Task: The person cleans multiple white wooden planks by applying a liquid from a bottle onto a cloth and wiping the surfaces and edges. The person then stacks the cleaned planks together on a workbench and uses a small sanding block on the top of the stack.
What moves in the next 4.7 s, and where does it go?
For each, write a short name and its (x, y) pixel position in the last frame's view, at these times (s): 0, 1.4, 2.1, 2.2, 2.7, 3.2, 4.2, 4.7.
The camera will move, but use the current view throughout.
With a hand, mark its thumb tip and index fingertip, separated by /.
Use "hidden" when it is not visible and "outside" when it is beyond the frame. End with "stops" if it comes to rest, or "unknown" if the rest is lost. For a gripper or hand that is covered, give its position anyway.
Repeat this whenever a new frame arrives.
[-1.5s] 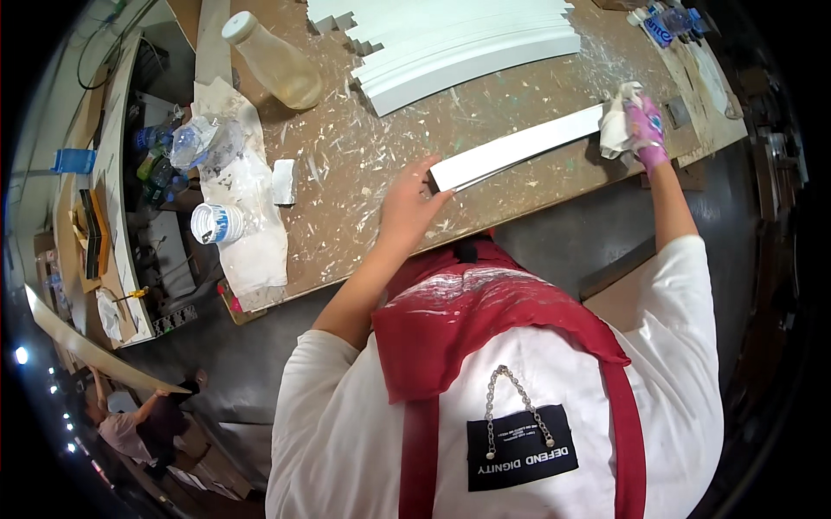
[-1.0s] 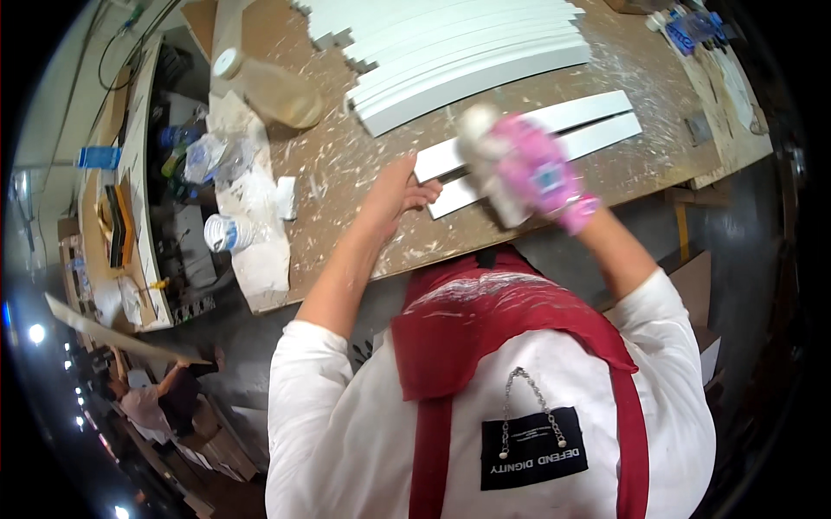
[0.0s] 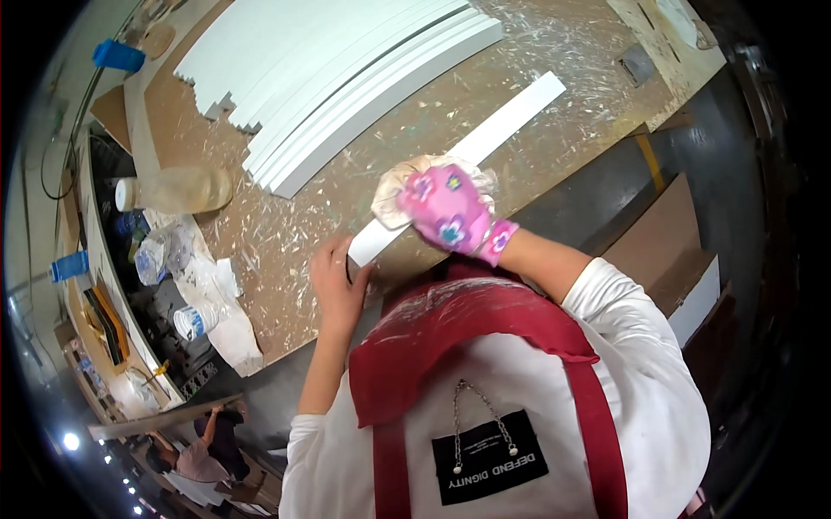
pair of white wooden planks: (475, 147) (462, 182) (462, 182) (462, 182) (462, 182) (462, 182) (384, 226) (439, 187)
stained white cloth: (405, 189) (580, 125) (452, 196) (449, 196) (429, 210) (493, 180) (451, 163) (547, 106)
clear bottle of yellowish liquid with white cap: (177, 191) (177, 191) (335, 196) (324, 195) (312, 199) (170, 186) (176, 202) (176, 202)
left hand: (368, 268)/(351, 240) (198, 223)/(162, 225) (320, 207)/(344, 167) (321, 195)/(358, 161) (313, 203)/(339, 167) (191, 177)/(154, 180) (374, 256)/(329, 216) (370, 261)/(356, 233)
right hand: (413, 210)/(408, 195) (604, 97)/(577, 88) (465, 171)/(429, 165) (465, 170)/(425, 167) (448, 175)/(416, 179) (482, 168)/(477, 132) (447, 156)/(440, 147) (552, 103)/(549, 83)

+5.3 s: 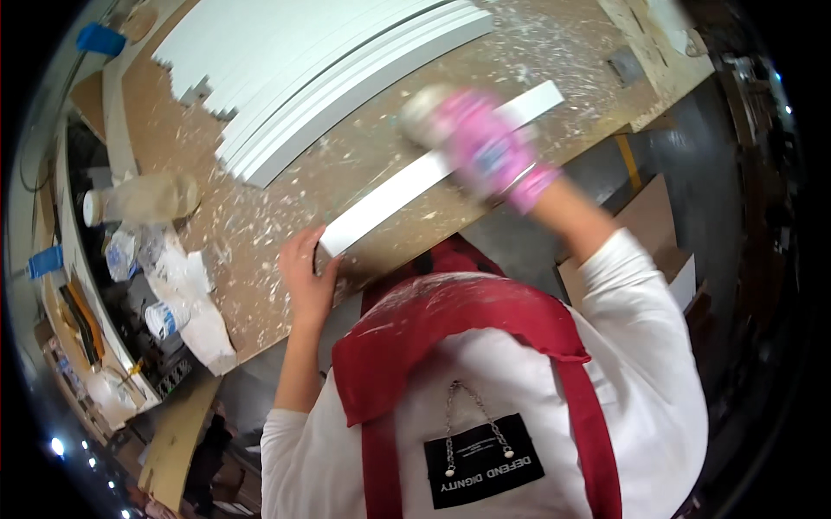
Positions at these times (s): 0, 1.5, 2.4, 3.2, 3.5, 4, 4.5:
pair of white wooden planks: (434, 167) (427, 153) (397, 126) (410, 148) (366, 108) (363, 96) (363, 96)
stained white cloth: (431, 125) (349, 217) (533, 70) (537, 103) (486, 82) (471, 107) (394, 196)
left hand: (336, 260)/(321, 229) (344, 244)/(343, 229) (315, 249)/(297, 217) (302, 254)/(286, 232) (276, 211)/(255, 202) (353, 182)/(332, 166) (353, 215)/(346, 198)
right hand: (451, 145)/(443, 132) (373, 227)/(365, 210) (544, 43)/(539, 41) (543, 78)/(538, 68) (494, 51)/(487, 47) (471, 78)/(455, 70) (395, 170)/(363, 164)

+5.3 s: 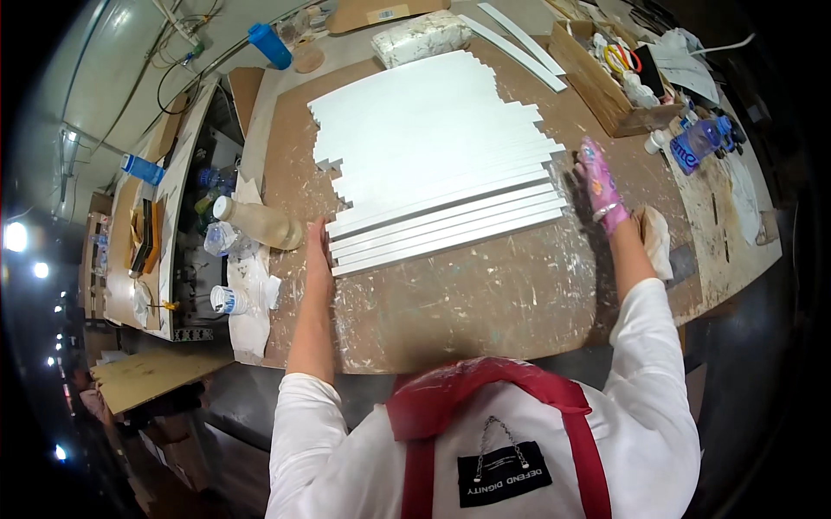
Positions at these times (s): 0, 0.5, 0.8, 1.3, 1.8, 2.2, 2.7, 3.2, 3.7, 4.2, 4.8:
stack of white wooden planks: (428, 149) (428, 154) (418, 152) (418, 157) (422, 171) (437, 180) (436, 170) (441, 173) (443, 179) stops
white wrapped block: (421, 40) (421, 40) (421, 40) (421, 40) (421, 40) (421, 40) (421, 40) (419, 44) (414, 46) (402, 54) (402, 54)
left hand: (314, 224)/(328, 217) (322, 225)/(336, 218) (288, 186)/(298, 183) (302, 154)/(317, 156) (320, 108)/(307, 105) (330, 110)/(323, 108) (312, 104)/(327, 108) (399, 55)/(378, 27) (383, 70)/(372, 51) (327, 105)/(320, 101) (307, 196)/(303, 185)
right hand: (585, 154)/(584, 140) (540, 169)/(548, 145) (566, 113)/(561, 109) (517, 115)/(526, 100) (435, 65)/(443, 53) (476, 78)/(484, 63) (502, 65)/(504, 58) (449, 84)/(460, 69) (435, 93)/(450, 79) (494, 119)/(510, 98) (575, 177)/(577, 161)

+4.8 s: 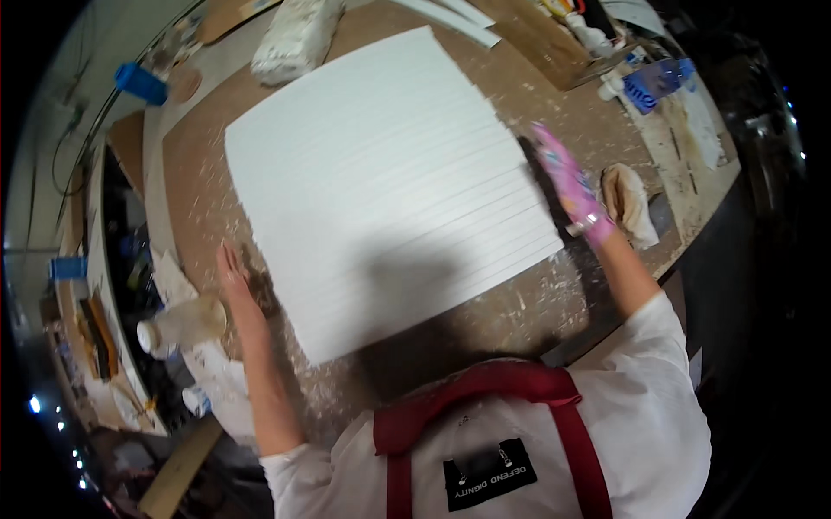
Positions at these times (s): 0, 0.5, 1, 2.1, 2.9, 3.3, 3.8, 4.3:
stack of white wooden planks: (387, 188) (380, 185) (368, 179) (386, 179) (382, 190) stops
left hand: (231, 266)/(222, 246) (300, 333)/(288, 307) (264, 277)/(281, 257) (204, 132)/(236, 129) (301, 213)/(268, 169) (389, 331)/(386, 279) (390, 322)/(387, 275) (392, 316)/(390, 271)
right hand: (542, 153)/(537, 127) (525, 204)/(524, 173) (509, 133)/(505, 125) (455, 29)/(450, 28) (536, 73)/(532, 35) (652, 211)/(660, 189) (652, 215)/(660, 187) (645, 240)/(664, 212)

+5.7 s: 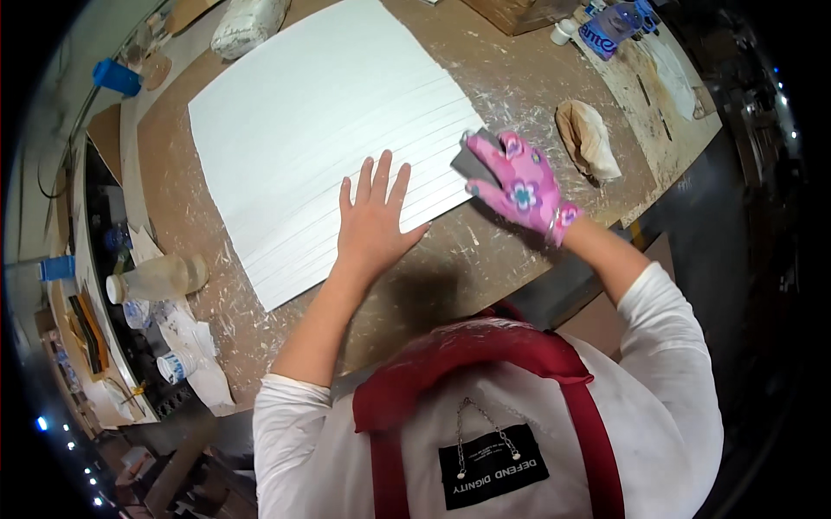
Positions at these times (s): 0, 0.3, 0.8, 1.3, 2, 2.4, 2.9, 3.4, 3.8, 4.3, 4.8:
gray sanding block: (475, 158) (476, 162) (452, 117) (450, 60) (414, 51) (421, 88) (404, 18) (386, 7) (401, 84) (385, 34) outside
left hand: (420, 223)/(402, 166) (420, 224)/(404, 166) (416, 227)/(401, 168) (425, 229)/(414, 167) (423, 238)/(409, 172) (354, 111)/(326, 81) (365, 100)/(339, 71) (359, 109)/(335, 77) (306, 42)/(286, 31) (319, 39)/(298, 27) (328, 34)/(307, 21)
right hand: (477, 182)/(475, 135) (478, 180)/(478, 134) (451, 135)/(453, 96) (452, 82)/(458, 53) (417, 73)/(421, 40) (423, 104)/(420, 65) (405, 31)/(416, 5) (388, 19)/(400, 7) (400, 101)/(407, 67) (384, 44)/(394, 19) outside

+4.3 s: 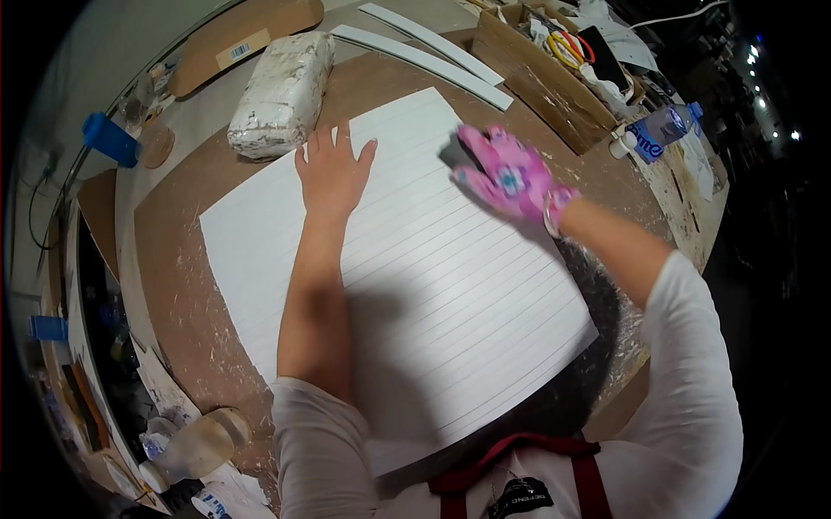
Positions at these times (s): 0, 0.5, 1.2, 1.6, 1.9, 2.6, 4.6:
gray sanding block: (458, 154) (426, 87) (408, 106) (449, 86) (442, 122) (469, 142) (438, 128)
right hand: (461, 171)/(467, 133) (429, 94)/(444, 69) (416, 121)/(420, 83) (447, 100)/(457, 71) (446, 139)/(449, 106) (474, 162)/(476, 121) (449, 147)/(445, 103)

